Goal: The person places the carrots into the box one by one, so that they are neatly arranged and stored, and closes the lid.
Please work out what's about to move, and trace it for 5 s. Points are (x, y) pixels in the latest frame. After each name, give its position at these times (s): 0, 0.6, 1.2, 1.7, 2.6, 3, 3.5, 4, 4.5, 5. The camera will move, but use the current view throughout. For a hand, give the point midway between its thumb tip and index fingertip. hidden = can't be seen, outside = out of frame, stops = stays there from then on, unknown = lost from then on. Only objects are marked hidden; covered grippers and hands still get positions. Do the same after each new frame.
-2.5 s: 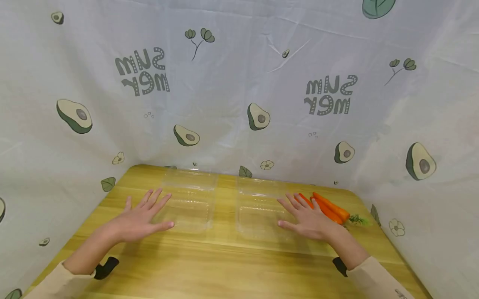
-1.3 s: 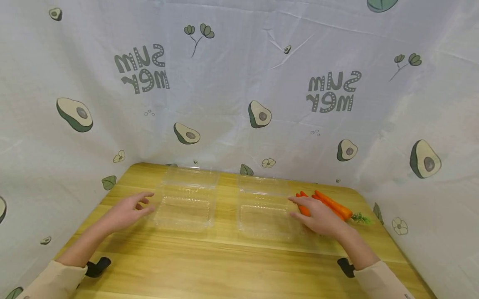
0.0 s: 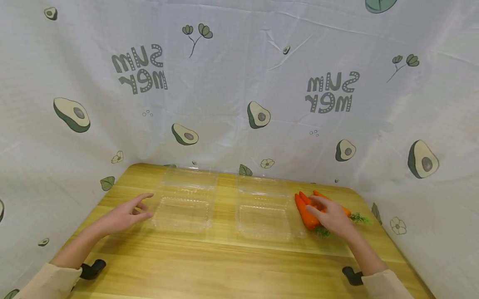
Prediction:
right hand: (317, 203) (321, 208) (322, 214) (323, 220) (323, 224) (321, 224) stops

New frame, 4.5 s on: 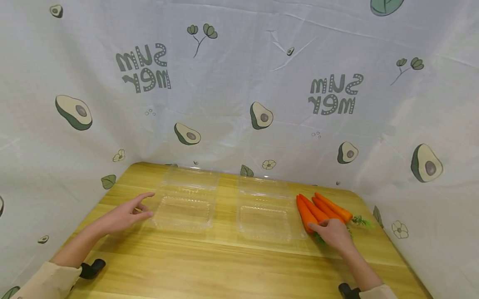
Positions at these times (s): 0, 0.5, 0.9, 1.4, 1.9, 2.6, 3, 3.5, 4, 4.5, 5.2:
orange carrot with green leaves: (306, 214) (307, 212) (308, 208) (309, 204) (308, 197) (297, 188) (292, 185) (286, 180) (277, 174) (268, 171) (251, 169)
right hand: (322, 231) (324, 230) (325, 221) (327, 216) (326, 210) (314, 201) (308, 197) (303, 192) (295, 186) (286, 184) (270, 181)

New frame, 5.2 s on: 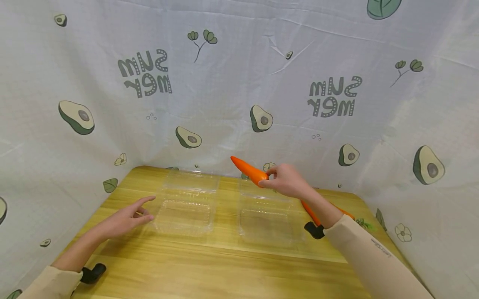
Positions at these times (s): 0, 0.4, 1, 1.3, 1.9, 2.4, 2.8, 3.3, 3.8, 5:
orange carrot with green leaves: (251, 171) (242, 171) (229, 174) (224, 177) (213, 179) (204, 184) (197, 188) (191, 194) (186, 197) (184, 205)
right hand: (270, 183) (263, 183) (250, 186) (244, 187) (234, 189) (226, 193) (221, 197) (214, 201) (210, 203) (209, 208)

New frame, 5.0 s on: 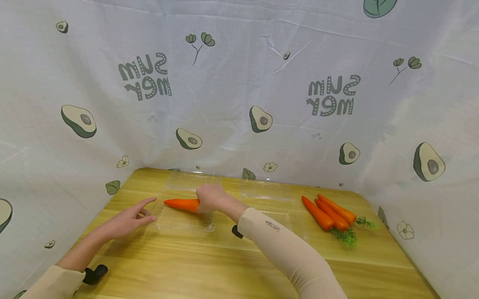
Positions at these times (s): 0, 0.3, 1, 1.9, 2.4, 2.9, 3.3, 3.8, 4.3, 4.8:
right hand: (210, 209) (210, 210) (209, 209) (210, 202) (216, 203) (224, 204) (236, 203) (249, 205) (261, 206) (271, 205)

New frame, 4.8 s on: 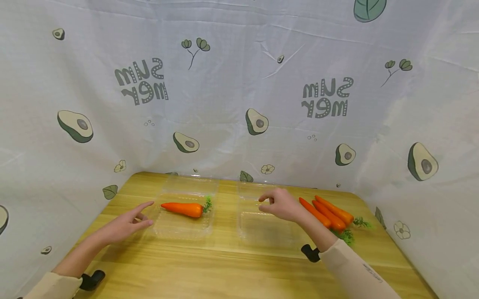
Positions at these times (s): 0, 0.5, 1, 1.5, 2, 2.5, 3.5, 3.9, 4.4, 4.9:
right hand: (268, 207) (277, 207) (291, 205) (300, 207) (310, 212) (317, 214) (328, 219) (330, 222) (333, 222) (335, 222)

